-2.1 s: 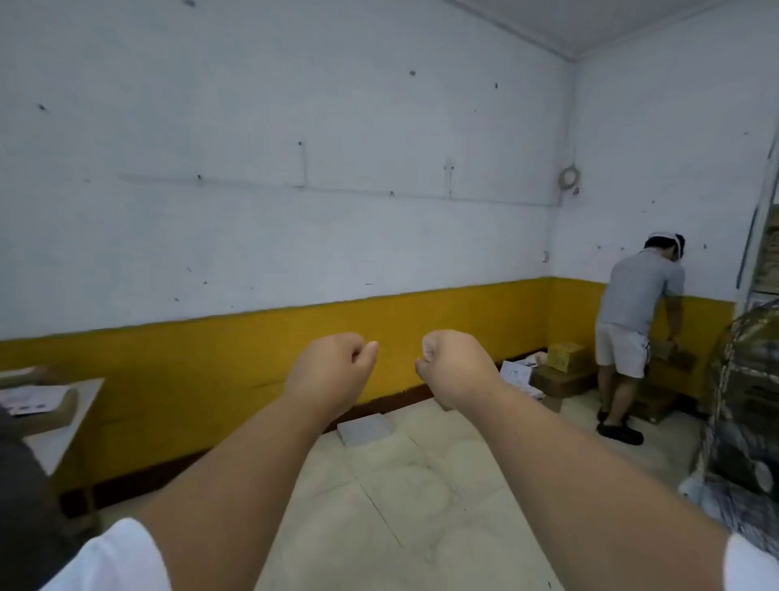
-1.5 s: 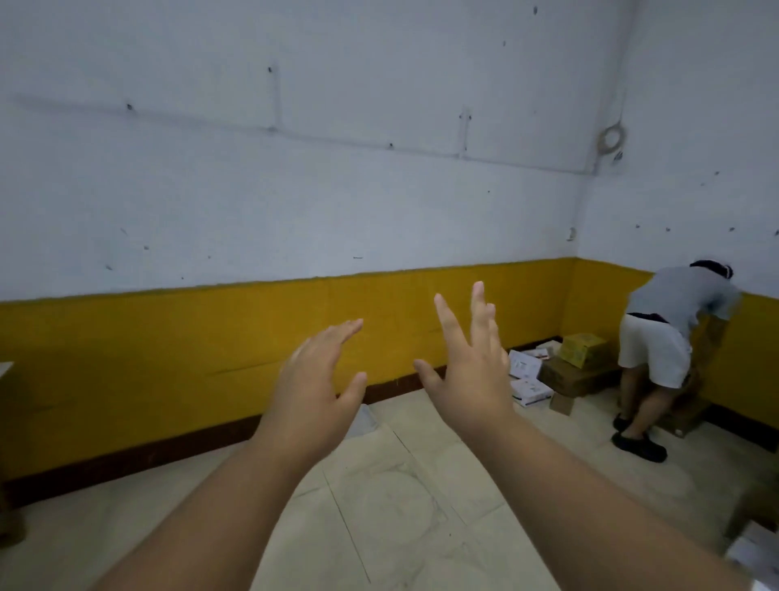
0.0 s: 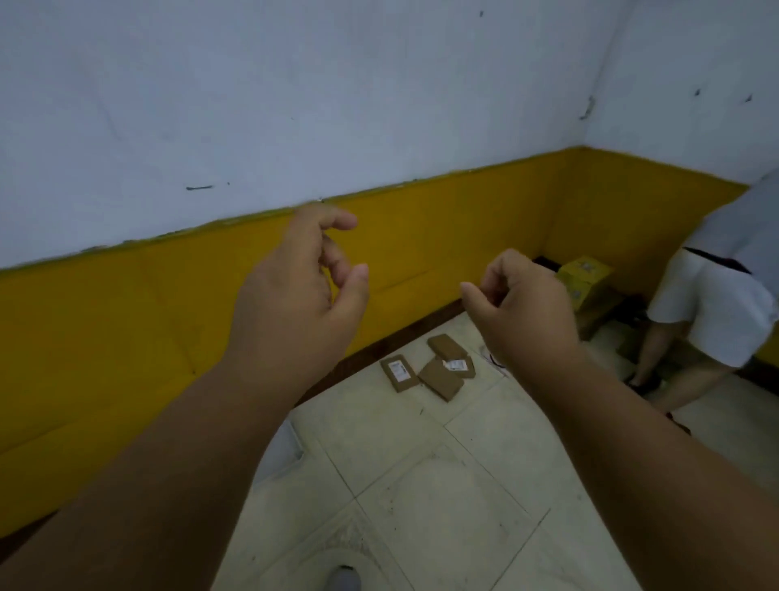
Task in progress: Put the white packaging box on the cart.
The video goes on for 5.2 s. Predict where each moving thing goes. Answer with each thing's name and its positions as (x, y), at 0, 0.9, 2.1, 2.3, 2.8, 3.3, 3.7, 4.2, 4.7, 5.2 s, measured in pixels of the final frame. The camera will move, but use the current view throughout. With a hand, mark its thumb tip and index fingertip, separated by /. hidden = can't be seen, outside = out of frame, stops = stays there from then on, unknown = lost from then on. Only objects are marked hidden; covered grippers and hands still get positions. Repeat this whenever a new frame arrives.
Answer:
white ZTE router box: (506, 309) (506, 309) (506, 309) (506, 309) (506, 309) (506, 309) (508, 308) (500, 311) (502, 291) (504, 270)
left hand: (361, 261)/(359, 235) (465, 209)/(466, 202) (534, 192)/(536, 190) (536, 194)/(537, 193) (537, 220)/(538, 216) (524, 287)/(523, 281) (516, 300)/(513, 292) (511, 306)/(508, 297) (515, 285)/(512, 281) (522, 256)/(512, 251)
right hand: (465, 283)/(482, 296) (501, 205)/(511, 201) (552, 195)/(555, 195) (557, 198)/(559, 197) (549, 226)/(550, 223) (526, 290)/(528, 288) (516, 303)/(519, 299) (514, 311)/(513, 302) (517, 290)/(519, 286) (522, 262)/(523, 260)

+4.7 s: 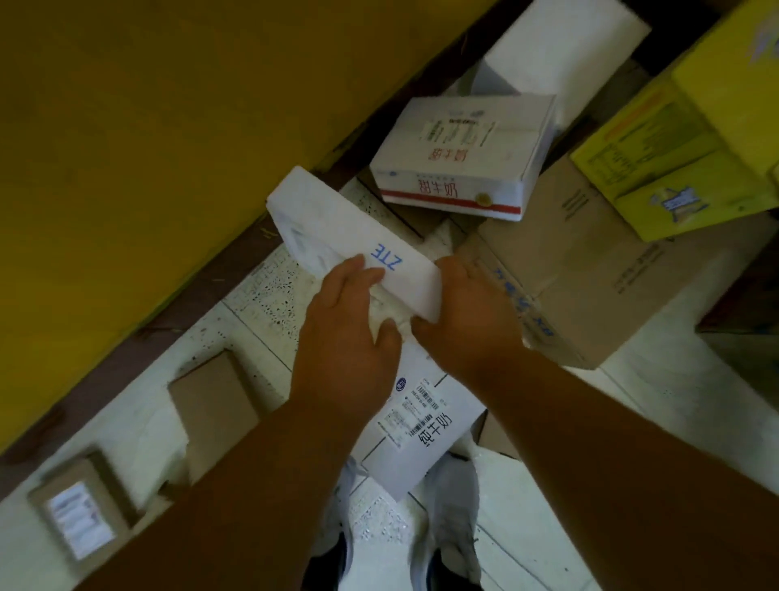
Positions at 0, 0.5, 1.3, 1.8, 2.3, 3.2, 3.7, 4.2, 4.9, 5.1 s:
white ZTE router box: (365, 256) (190, 440) outside hidden outside outside outside outside outside outside
left hand: (387, 320)/(381, 271) outside/(29, 484) unknown
right hand: (410, 315)/(430, 270) outside/(338, 455) unknown

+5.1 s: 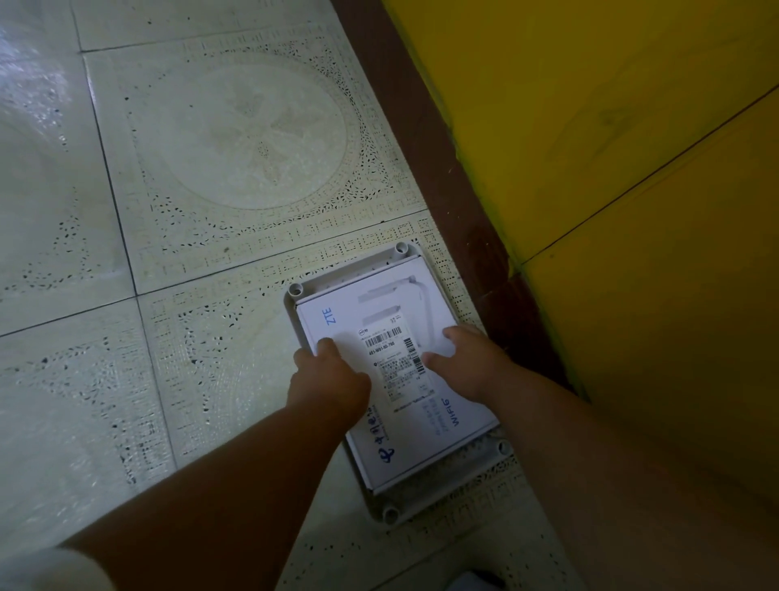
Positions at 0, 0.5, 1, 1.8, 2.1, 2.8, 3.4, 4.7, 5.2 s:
white ZTE router box: (397, 368) (389, 348) stops
left hand: (358, 371)/(331, 347) (372, 381)/(374, 342) (466, 268)/(480, 276) unknown
right hand: (421, 351)/(443, 326) (416, 352)/(427, 328) (581, 366)/(540, 346) unknown

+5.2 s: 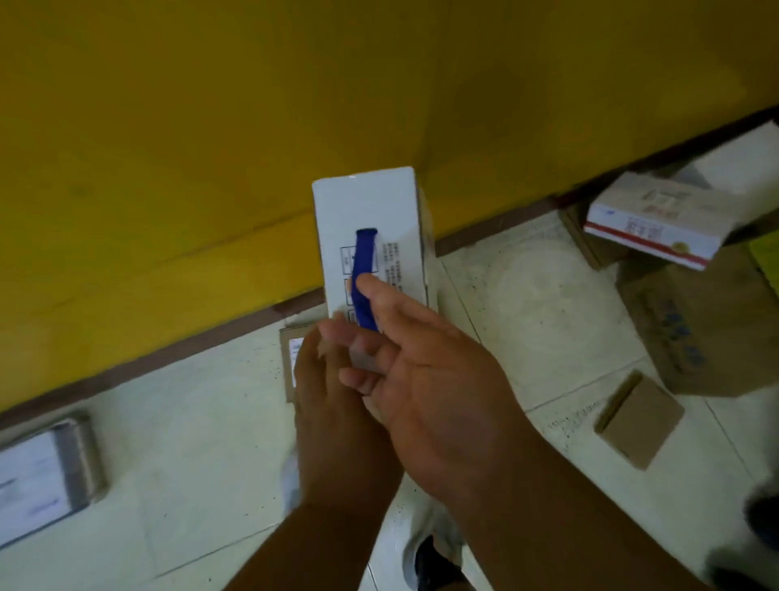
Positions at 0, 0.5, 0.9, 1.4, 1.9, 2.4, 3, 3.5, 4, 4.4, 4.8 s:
white milk carton with black lettering: (371, 268) (173, 345) (43, 401) outside outside outside (40, 461) (50, 467) (6, 495) stops
right hand: (385, 307)/(352, 292) (63, 401)/(25, 394) outside outside outside outside outside outside outside outside outside

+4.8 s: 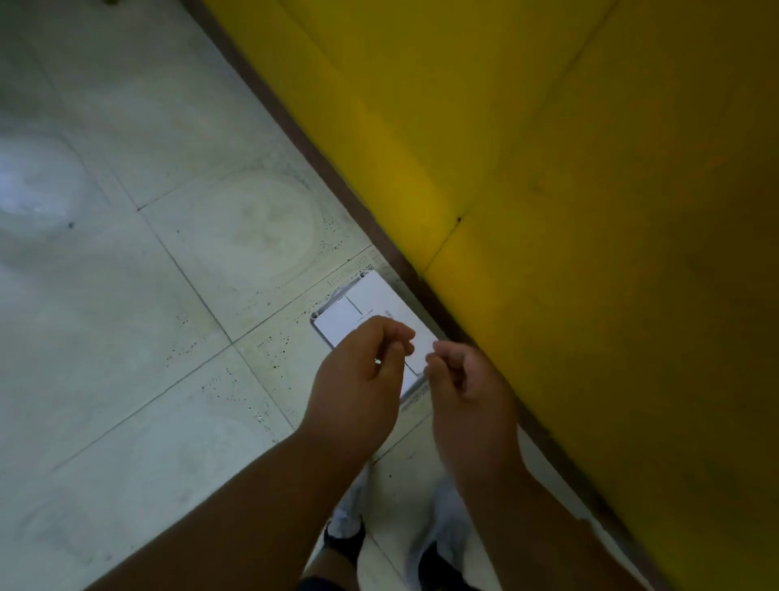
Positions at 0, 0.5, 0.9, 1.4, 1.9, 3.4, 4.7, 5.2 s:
left hand: (399, 338)/(419, 338) outside outside outside outside outside outside outside
right hand: (432, 356)/(427, 342) outside outside outside outside outside outside outside

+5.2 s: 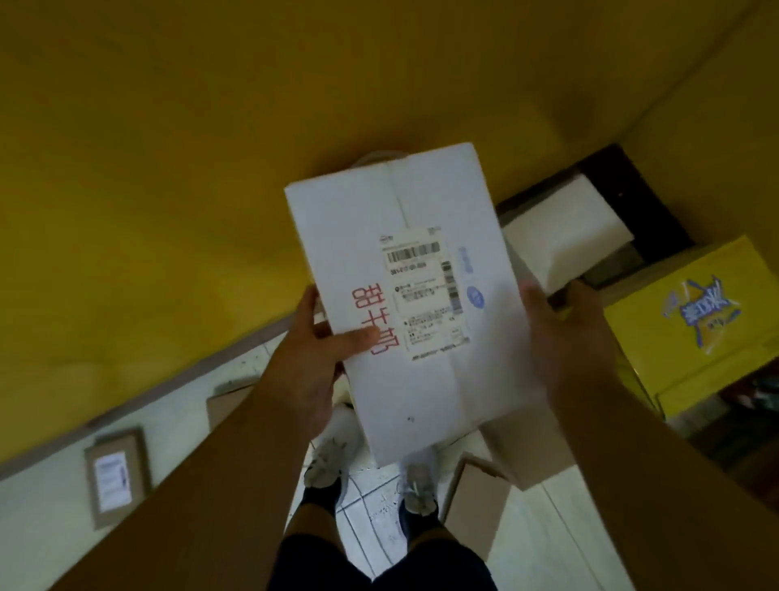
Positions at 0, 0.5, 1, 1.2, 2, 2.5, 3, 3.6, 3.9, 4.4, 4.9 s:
white milk carton with red lettering: (416, 299) (193, 411) outside outside outside outside outside outside outside outside outside
left hand: (384, 343)/(350, 283) outside/(38, 462) outside outside outside outside outside outside outside outside outside
right hand: (522, 278)/(546, 284) (102, 377)/(176, 348) outside outside outside outside outside outside outside outside outside

